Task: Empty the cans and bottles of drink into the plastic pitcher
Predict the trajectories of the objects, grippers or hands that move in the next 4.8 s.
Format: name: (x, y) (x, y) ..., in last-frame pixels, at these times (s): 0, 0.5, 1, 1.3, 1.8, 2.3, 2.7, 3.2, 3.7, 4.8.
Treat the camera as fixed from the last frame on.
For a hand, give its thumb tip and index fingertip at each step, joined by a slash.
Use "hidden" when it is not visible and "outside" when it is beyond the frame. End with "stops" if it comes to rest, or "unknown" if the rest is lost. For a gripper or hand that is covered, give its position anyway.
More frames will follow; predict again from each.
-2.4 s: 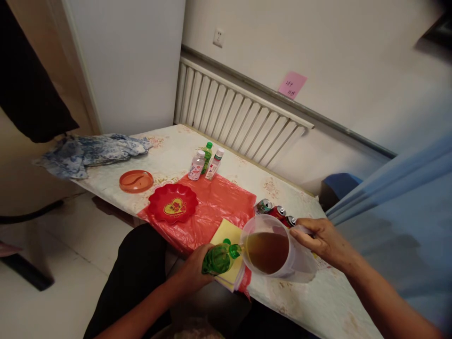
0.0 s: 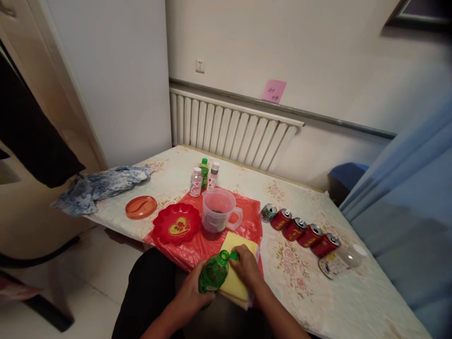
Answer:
green plastic bottle: (213, 273) (225, 273) (231, 277) (232, 278) (231, 279) (241, 269) (259, 275) (305, 260) (321, 246) (319, 246)
green bottle cap: (234, 255) (252, 262) (258, 265) (255, 268) (253, 266) (255, 255) (274, 258) (326, 248) (338, 234) (337, 232)
left hand: (209, 296)/(214, 261) (220, 298)/(225, 262) (226, 302)/(232, 269) (228, 301)/(234, 273) (228, 300)/(232, 269) (244, 295)/(243, 258) (264, 296)/(261, 261) (230, 265)/(227, 267) (225, 267)/(224, 266) unknown
right hand: (233, 260)/(231, 255) (252, 266)/(241, 258) (256, 270)/(251, 259) (253, 270)/(244, 264) (247, 270)/(243, 258) (250, 291)/(245, 265) (257, 292)/(258, 265) (304, 264)/(308, 253) (318, 242)/(325, 243) (308, 251)/(318, 255)

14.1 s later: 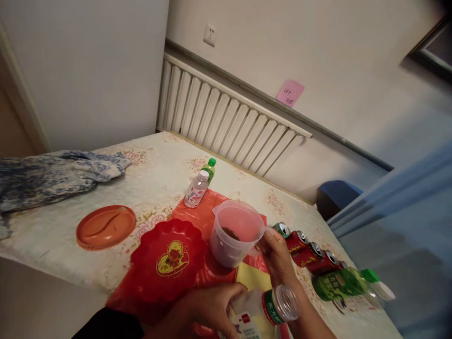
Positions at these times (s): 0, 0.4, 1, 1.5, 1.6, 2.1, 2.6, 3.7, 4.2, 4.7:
translucent plastic pitcher: (235, 234) (280, 210) (316, 255) (314, 264) (315, 263) (311, 252) (310, 248) stops
clear bottle with red and green neck label: (258, 312) (257, 291) (240, 249) (241, 249) (242, 249) (242, 250) (243, 251) hidden (243, 250) (243, 251)
left hand: outside/(247, 311) (241, 329)/(249, 286) (237, 270)/(232, 243) stops
right hand: (265, 230)/(267, 244) (322, 205)/(325, 224) (351, 232)/(365, 254) (339, 237)/(354, 255) (339, 236)/(353, 254) (330, 226)/(349, 240) (323, 221)/(344, 233) (327, 221)/(337, 232) stops

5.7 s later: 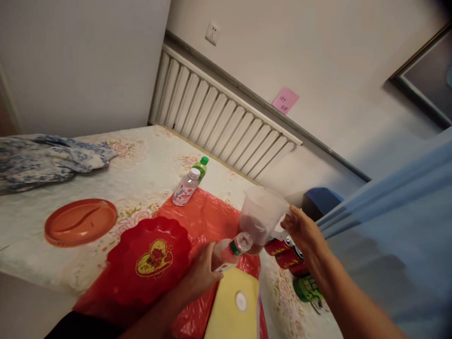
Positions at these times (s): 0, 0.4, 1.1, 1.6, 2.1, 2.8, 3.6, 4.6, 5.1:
translucent plastic pitcher: (260, 219) (234, 205) stops
white bottle cap: (241, 301) (241, 301) (241, 301) (241, 301) (245, 292) (251, 279) (256, 243) (252, 241) (253, 247)
right hand: (286, 205)/(289, 213) (258, 205)/(259, 211) (259, 234)/(261, 231) (230, 274)/(235, 249) (238, 298)/(239, 272) (250, 287)/(247, 271) (254, 249)/(255, 236) (249, 250)/(244, 233) (231, 265)/(235, 251)

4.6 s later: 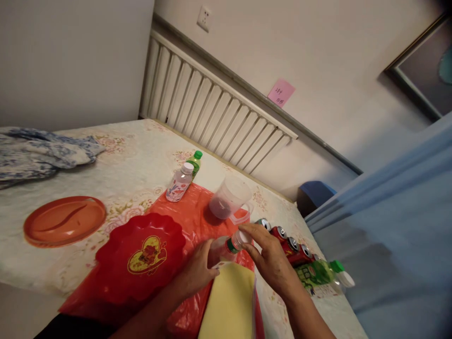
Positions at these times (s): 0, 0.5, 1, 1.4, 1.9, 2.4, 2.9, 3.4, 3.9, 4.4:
clear bottle with red and green neck label: (224, 250) (227, 250) (233, 249) (277, 245) (304, 261) (299, 261) (298, 261) (300, 261) (299, 263) (303, 261)
white bottle cap: (245, 235) (248, 241) (252, 238) (301, 239) (325, 254) (319, 252) (319, 253) (322, 253) stops
left hand: (216, 268)/(217, 241) (216, 267)/(215, 241) (222, 265)/(220, 239) (220, 260)/(220, 239) (220, 260)/(222, 242) (220, 261)/(222, 244) (221, 262)/(223, 245) (221, 264)/(223, 246) (219, 265)/(223, 247) (214, 263)/(219, 246)
right hand: (243, 244)/(238, 227) (225, 260)/(229, 245) (223, 260)/(233, 244) (264, 255)/(272, 243) (297, 258)/(306, 257) (295, 259)/(303, 260) (279, 265)/(284, 271) (279, 262)/(284, 272) (280, 265)/(285, 273) (280, 265)/(281, 264)

